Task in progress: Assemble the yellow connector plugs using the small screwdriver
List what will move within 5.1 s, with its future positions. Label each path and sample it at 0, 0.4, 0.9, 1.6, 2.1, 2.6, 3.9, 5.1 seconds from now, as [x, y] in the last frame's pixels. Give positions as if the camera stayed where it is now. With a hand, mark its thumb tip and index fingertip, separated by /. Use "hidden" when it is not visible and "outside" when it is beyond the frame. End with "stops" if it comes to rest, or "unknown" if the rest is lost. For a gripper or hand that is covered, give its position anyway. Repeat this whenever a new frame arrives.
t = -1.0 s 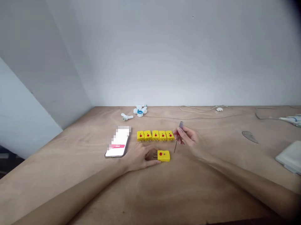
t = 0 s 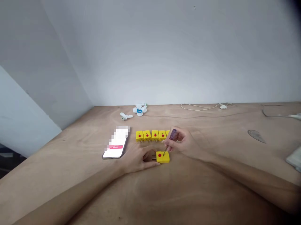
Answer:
small purple-handled screwdriver: [170, 140] [168, 133] [171, 135] [170, 135] [171, 134] hidden [173, 136] [172, 136]
yellow connector plug: [163, 157] [161, 153] stops
left hand: [160, 164]/[159, 154] [159, 160]/[153, 154] [159, 157]/[154, 152] [159, 157]/[154, 151] [158, 157]/[156, 150] [158, 156]/[156, 150] [158, 157]/[153, 152] [158, 156]/[155, 150]
right hand: [164, 143]/[167, 141] [169, 135]/[164, 133] [165, 138]/[168, 135] [165, 140]/[163, 137] [166, 139]/[162, 138] unknown

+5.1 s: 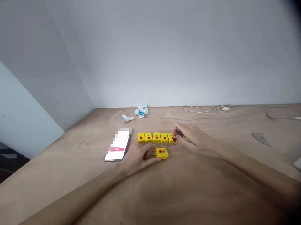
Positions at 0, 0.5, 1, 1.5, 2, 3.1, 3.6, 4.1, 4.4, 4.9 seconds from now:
small purple-handled screwdriver: [174, 139] [173, 140] [172, 142] [173, 142] [191, 138] [194, 144] [190, 133] [183, 145] stops
yellow connector plug: [162, 153] [162, 153] [163, 156] [162, 158] [161, 159] [137, 137] stops
left hand: [160, 159]/[156, 152] [160, 159]/[157, 153] [161, 162]/[159, 151] [162, 163]/[152, 159] [160, 169]/[164, 154] [139, 142]/[142, 136] [151, 151]/[152, 138] [153, 154]/[156, 140] [155, 154]/[157, 139] [156, 155]/[158, 140]
right hand: [176, 136]/[174, 138] [174, 133]/[168, 135] [172, 136]/[169, 138] [171, 139]/[174, 144] [190, 123]/[191, 133] [186, 129]/[188, 137] [183, 130]/[188, 139] [182, 144]/[170, 139] stops

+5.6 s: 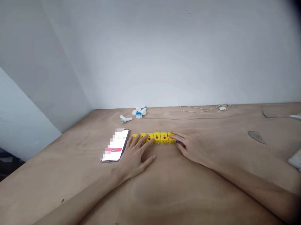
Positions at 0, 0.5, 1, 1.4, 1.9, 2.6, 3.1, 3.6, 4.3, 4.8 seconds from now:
small purple-handled screwdriver: [180, 143] [184, 147] [181, 149] [182, 147] [182, 147] [186, 157] [186, 139] [180, 137] [170, 141] [169, 141]
yellow connector plug: [172, 137] [176, 145] [170, 154] [170, 154] [170, 154] [164, 156] stops
left hand: [154, 156]/[155, 139] [153, 156]/[154, 139] [153, 154]/[153, 139] [155, 158]/[155, 140] [155, 156]/[154, 138] [150, 151]/[150, 141] [158, 164]/[154, 161] [157, 164]/[156, 161] [155, 162]/[157, 161] [155, 161]/[155, 160]
right hand: [180, 143]/[168, 135] [181, 150]/[174, 144] [176, 147]/[168, 141] [178, 146]/[169, 138] [179, 146]/[169, 138] [173, 160]/[167, 155] [187, 131]/[180, 133] [182, 129]/[177, 135] [167, 139]/[167, 141] [169, 140]/[165, 144]

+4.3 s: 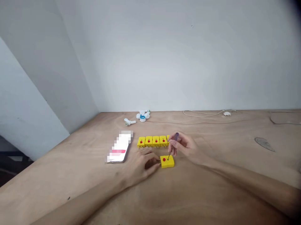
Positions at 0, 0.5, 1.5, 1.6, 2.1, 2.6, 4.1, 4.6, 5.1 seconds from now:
small purple-handled screwdriver: [174, 144] [172, 144] [173, 143] [174, 143] [171, 144] [172, 142] [171, 146] [176, 136] [171, 153]
right hand: [171, 142]/[170, 144] [172, 143]/[169, 147] [172, 144]/[169, 147] [171, 146]/[170, 147] [171, 144]/[167, 146] [168, 146]/[167, 148] [167, 149]/[168, 149] [173, 138]/[172, 141] [166, 166]/[163, 156]

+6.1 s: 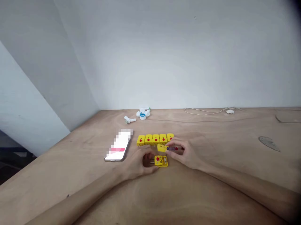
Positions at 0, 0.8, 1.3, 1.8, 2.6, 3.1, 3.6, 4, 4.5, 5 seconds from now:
small purple-handled screwdriver: [175, 149] [172, 147] [173, 150] [173, 152] [175, 141] [177, 142] [175, 145] [172, 148] stops
yellow plug cover: [162, 148] [161, 152] [159, 154] [160, 156] [162, 153] stops
left hand: [157, 168]/[153, 163] [149, 157]/[160, 156] [152, 157]/[156, 158] [153, 156]/[156, 158] [158, 172]/[156, 162] [158, 171]/[156, 163] stops
right hand: [166, 152]/[165, 150] [169, 150]/[164, 151] [172, 154]/[167, 155] [169, 156]/[166, 154] [170, 142]/[168, 142] [176, 141]/[173, 145] [175, 145]/[171, 148] [168, 152]/[170, 151] [169, 148]/[170, 147] [170, 152]/[169, 151]

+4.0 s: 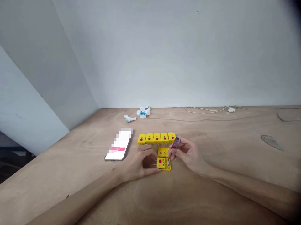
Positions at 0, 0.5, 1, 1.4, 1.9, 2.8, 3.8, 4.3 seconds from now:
small purple-handled screwdriver: [173, 148] [175, 146] [175, 148] [174, 146] [174, 146] [178, 143] [174, 144] [176, 147]
right hand: [169, 151]/[172, 150] [171, 147]/[171, 146] [171, 152]/[171, 151] [173, 146]/[170, 151] [172, 146]/[170, 149] [175, 144]/[173, 150] [173, 144]/[170, 148] [170, 152]/[171, 150]

